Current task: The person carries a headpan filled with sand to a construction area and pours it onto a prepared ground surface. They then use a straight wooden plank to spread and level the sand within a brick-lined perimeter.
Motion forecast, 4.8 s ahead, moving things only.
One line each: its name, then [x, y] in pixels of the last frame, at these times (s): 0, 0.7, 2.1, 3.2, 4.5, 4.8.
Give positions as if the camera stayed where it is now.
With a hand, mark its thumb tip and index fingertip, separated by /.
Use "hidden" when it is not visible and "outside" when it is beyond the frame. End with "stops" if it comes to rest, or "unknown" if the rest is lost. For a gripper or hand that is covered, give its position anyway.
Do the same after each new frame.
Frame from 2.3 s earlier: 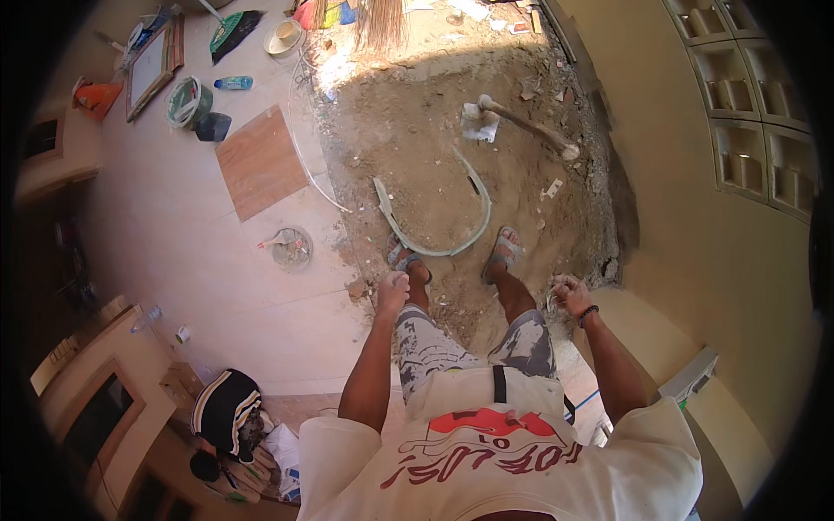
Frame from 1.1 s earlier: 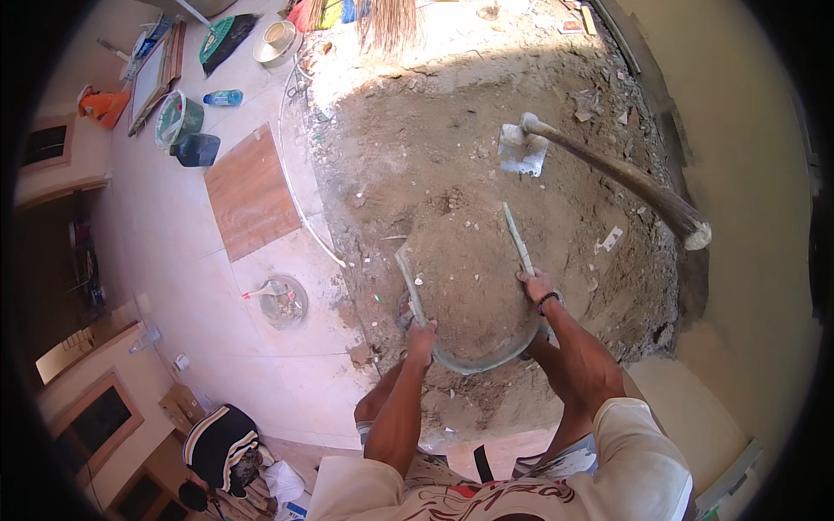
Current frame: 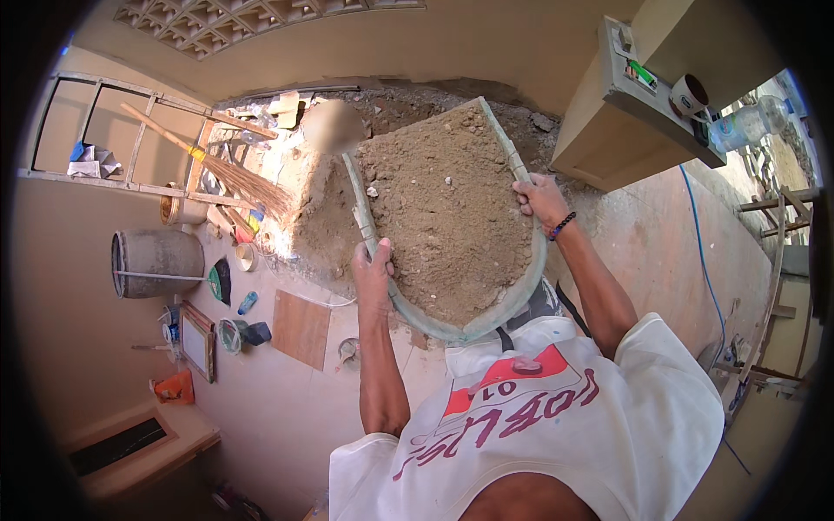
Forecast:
green plastic scoop-shaped headpan: [446, 219] [648, 316] [760, 196] [745, 126] [715, 46] [714, 37]
left hand: [385, 242]/[384, 250] [647, 294]/[637, 295] [759, 170]/[752, 165] [741, 103]/[736, 100] [711, 30]/[708, 30] [710, 22]/[707, 21]
right hand: [515, 189]/[519, 194] [678, 347]/[676, 350] [768, 225]/[766, 226] [759, 148]/[757, 150] [726, 59]/[727, 64] [724, 50]/[724, 53]

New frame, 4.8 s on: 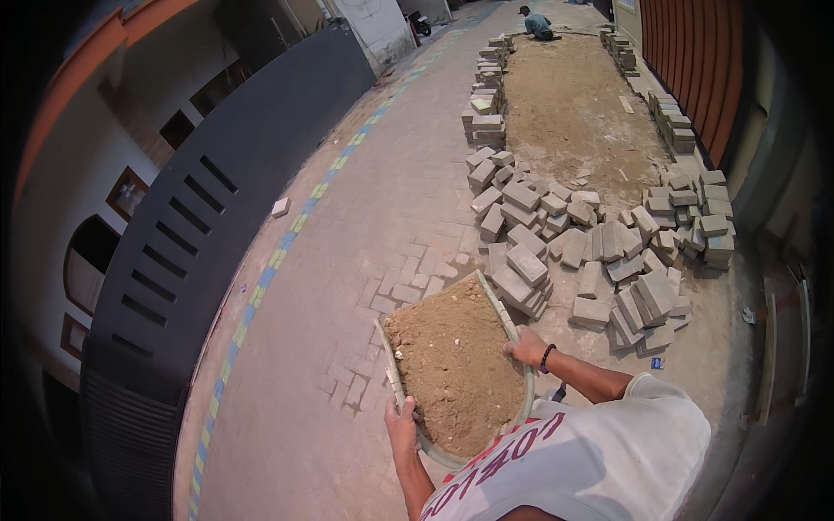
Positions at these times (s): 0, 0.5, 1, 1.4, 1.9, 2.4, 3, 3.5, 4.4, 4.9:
green plastic scoop-shaped headpan: [456, 369] [406, 261] [388, 181] [391, 146] [417, 106] [425, 82] [439, 65] [444, 54] [453, 40] [459, 37]
left hand: [411, 397]/[405, 394] [364, 263]/[362, 264] [353, 181]/[354, 185] [364, 134]/[366, 138] [394, 98]/[396, 102] [406, 77]/[407, 81] [422, 57]/[423, 61] [429, 48]/[429, 51] [441, 35]/[441, 38] [452, 32]/[455, 34]
right hand: [506, 349]/[513, 344] [449, 261]/[459, 260] [424, 186]/[431, 186] [423, 158]/[427, 159] [440, 115]/[444, 114] [443, 86]/[445, 87] [457, 71]/[461, 72] [459, 60]/[461, 60] [463, 45]/[468, 49] [462, 41]/[463, 41]

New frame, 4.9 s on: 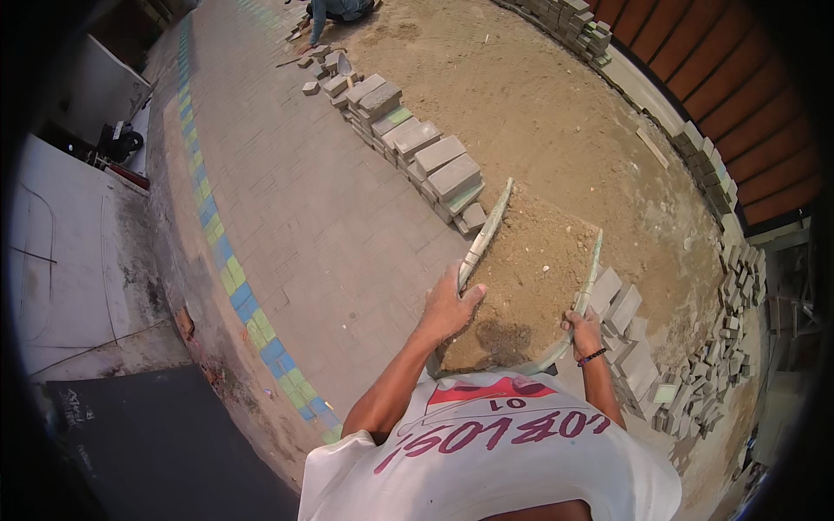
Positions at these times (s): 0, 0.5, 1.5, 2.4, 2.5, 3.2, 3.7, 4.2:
green plastic scoop-shaped headpan: [524, 284] [562, 279] [543, 157] [591, 120] [592, 116] [603, 85] [565, 38] [534, 24]
left hand: [481, 289]/[460, 265] [541, 256]/[531, 231] [499, 131]/[488, 118] [569, 97]/[556, 93] [571, 96]/[558, 93] [587, 66]/[578, 64] [543, 22]/[537, 19] [508, 9]/[505, 4]
right hand: [569, 314]/[571, 308] [587, 335]/[589, 333] [575, 212]/[578, 212] [615, 154]/[616, 153] [617, 153]/[618, 152] [629, 118]/[629, 117] [593, 59]/[597, 59] [558, 36]/[561, 32]

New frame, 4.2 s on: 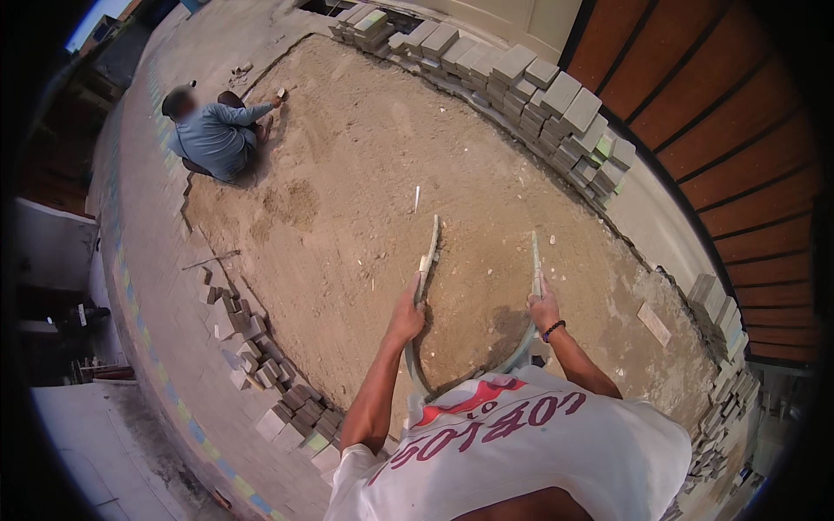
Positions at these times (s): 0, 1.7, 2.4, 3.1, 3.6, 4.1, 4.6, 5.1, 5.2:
green plastic scoop-shaped headpan: [478, 306] [423, 263] [494, 267] [605, 396] [614, 424] [629, 402] [655, 387] stops
left hand: [418, 300]/[414, 268] [374, 267]/[382, 266] [478, 273]/[479, 278] [607, 382]/[615, 363] [606, 312]/[604, 295] [600, 300]/[588, 287] [592, 383]/[573, 377] [586, 441]/[569, 441] [589, 444]/[573, 445]
right hand: [531, 291]/[539, 266] [494, 416]/[496, 415] [467, 458]/[469, 455] [600, 457]/[586, 445] [606, 445]/[605, 437] [623, 419]/[620, 416] [630, 412]/[624, 416] [628, 329]/[621, 335] [631, 324]/[623, 333]

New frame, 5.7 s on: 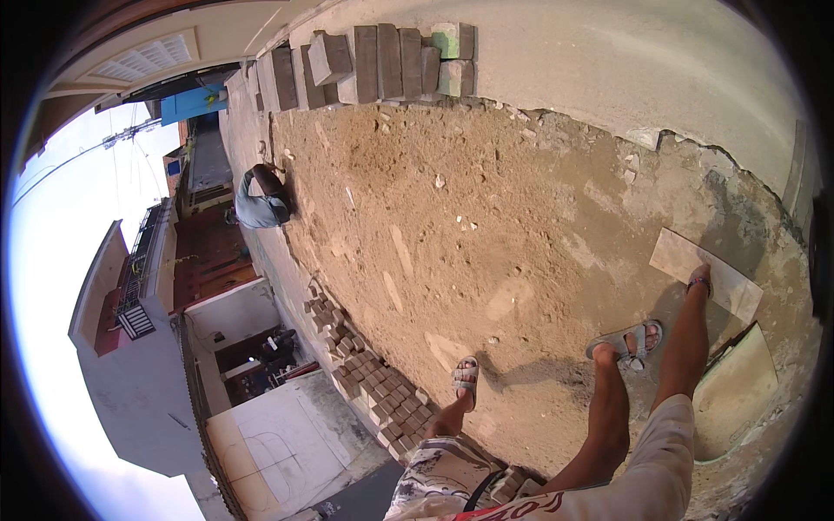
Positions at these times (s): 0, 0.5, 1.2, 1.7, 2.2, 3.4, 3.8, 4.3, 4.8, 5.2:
flat wooden plank: [706, 272] [601, 297] [443, 248] [402, 174] [266, 176] [287, 211] [306, 209] [306, 255] [326, 291] [361, 195]
left hand: [425, 479]/[425, 472] [376, 418]/[381, 414] [388, 401]/[394, 399] [352, 353]/[358, 350] [357, 344]/[357, 342] [342, 332]/[346, 330] [310, 316]/[316, 315] [288, 284]/[294, 282] [283, 250]/[289, 248] [296, 203]/[300, 196]
right hand: [709, 252]/[708, 264] [616, 290]/[625, 289] [440, 224]/[452, 221] [412, 195]/[423, 182] [266, 180]/[269, 165] [291, 220]/[298, 214] [316, 218]/[325, 215] [318, 254]/[326, 249] [343, 299]/[351, 297] [376, 201]/[381, 192]

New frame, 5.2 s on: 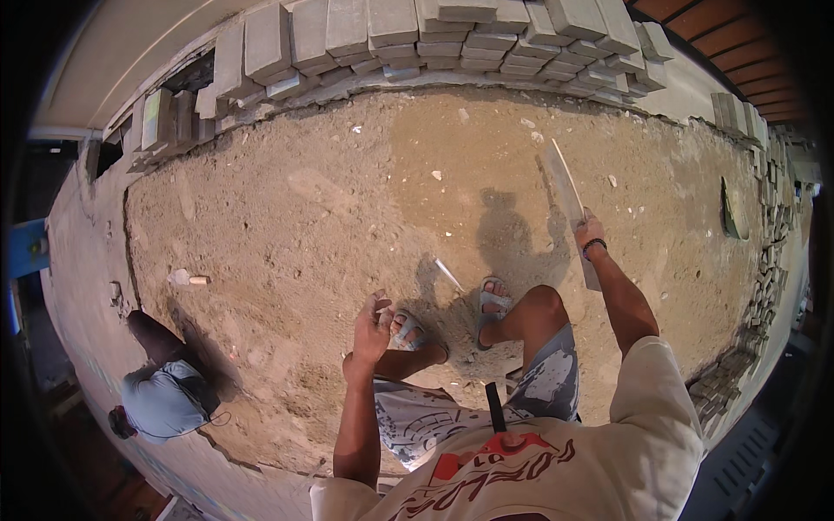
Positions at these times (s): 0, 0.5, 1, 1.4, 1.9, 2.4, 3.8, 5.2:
flat wooden plank: [576, 215] [527, 171] [450, 232] [489, 191] [588, 199] [526, 178] [426, 203] [581, 177]
left hand: [388, 311]/[379, 294] [422, 283]/[416, 257] [438, 297]/[434, 270] [438, 303]/[431, 275] [429, 313]/[423, 285] [430, 310]/[425, 283] [432, 311]/[426, 285] [436, 300]/[430, 274]
right hand: [581, 222]/[580, 210] [534, 182]/[532, 169] [468, 240]/[464, 230] [498, 200]/[506, 193] [593, 193]/[598, 193] [528, 179]/[531, 174] [433, 207]/[433, 199] [582, 173]/[589, 169]

